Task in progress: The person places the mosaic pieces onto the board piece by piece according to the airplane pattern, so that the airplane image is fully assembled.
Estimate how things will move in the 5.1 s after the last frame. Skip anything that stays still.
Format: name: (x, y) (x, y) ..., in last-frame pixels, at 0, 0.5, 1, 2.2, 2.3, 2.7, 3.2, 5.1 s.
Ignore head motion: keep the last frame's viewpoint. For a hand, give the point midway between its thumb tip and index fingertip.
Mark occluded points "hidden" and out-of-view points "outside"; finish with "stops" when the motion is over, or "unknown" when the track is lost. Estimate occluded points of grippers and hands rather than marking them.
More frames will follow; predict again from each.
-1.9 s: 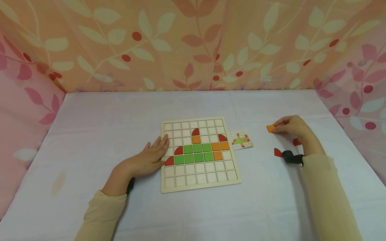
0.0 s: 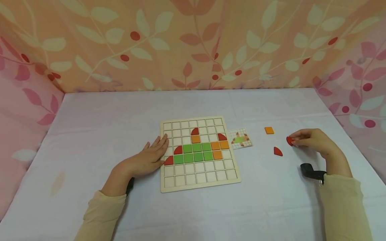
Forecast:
red quarter-circle tile: (291, 141) (288, 141) (283, 141) (247, 143) (246, 143) (233, 150) (227, 154) (226, 154)
right hand: (292, 140) (290, 142) (284, 142) (248, 143) (247, 144) (233, 149) (227, 153) (237, 145)

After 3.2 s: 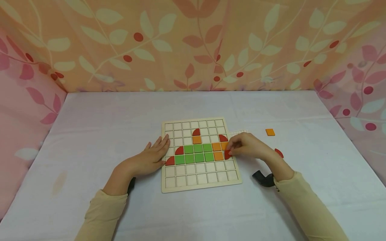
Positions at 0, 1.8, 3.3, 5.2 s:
orange square tile: (270, 133) (270, 133) (270, 132) (252, 135)
right hand: (228, 154) (238, 146) (273, 131) (254, 134)

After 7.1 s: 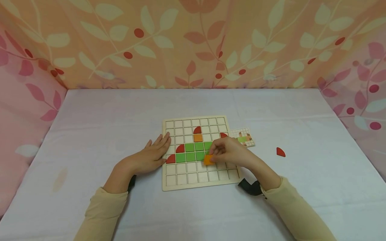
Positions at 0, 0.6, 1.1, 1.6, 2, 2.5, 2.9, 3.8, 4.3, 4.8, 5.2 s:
orange square tile: (209, 160) (205, 166) (202, 166) stops
right hand: (210, 160) (207, 166) (204, 167) (204, 167) (212, 164) (236, 158) (256, 152) (281, 152) (278, 153) (279, 153) (276, 149)

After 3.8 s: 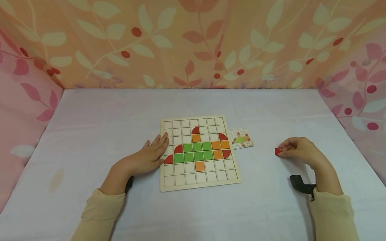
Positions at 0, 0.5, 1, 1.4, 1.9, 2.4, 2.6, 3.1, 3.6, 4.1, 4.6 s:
red quarter-circle tile: (278, 152) (277, 152) (278, 152) (278, 149) (274, 151) (260, 156) (252, 158) (226, 168) (205, 177) (201, 178) hidden
right hand: (279, 152) (277, 153) (277, 153) (275, 150) (273, 147) (261, 155) (253, 158) (227, 168) (207, 176) (203, 177) unknown

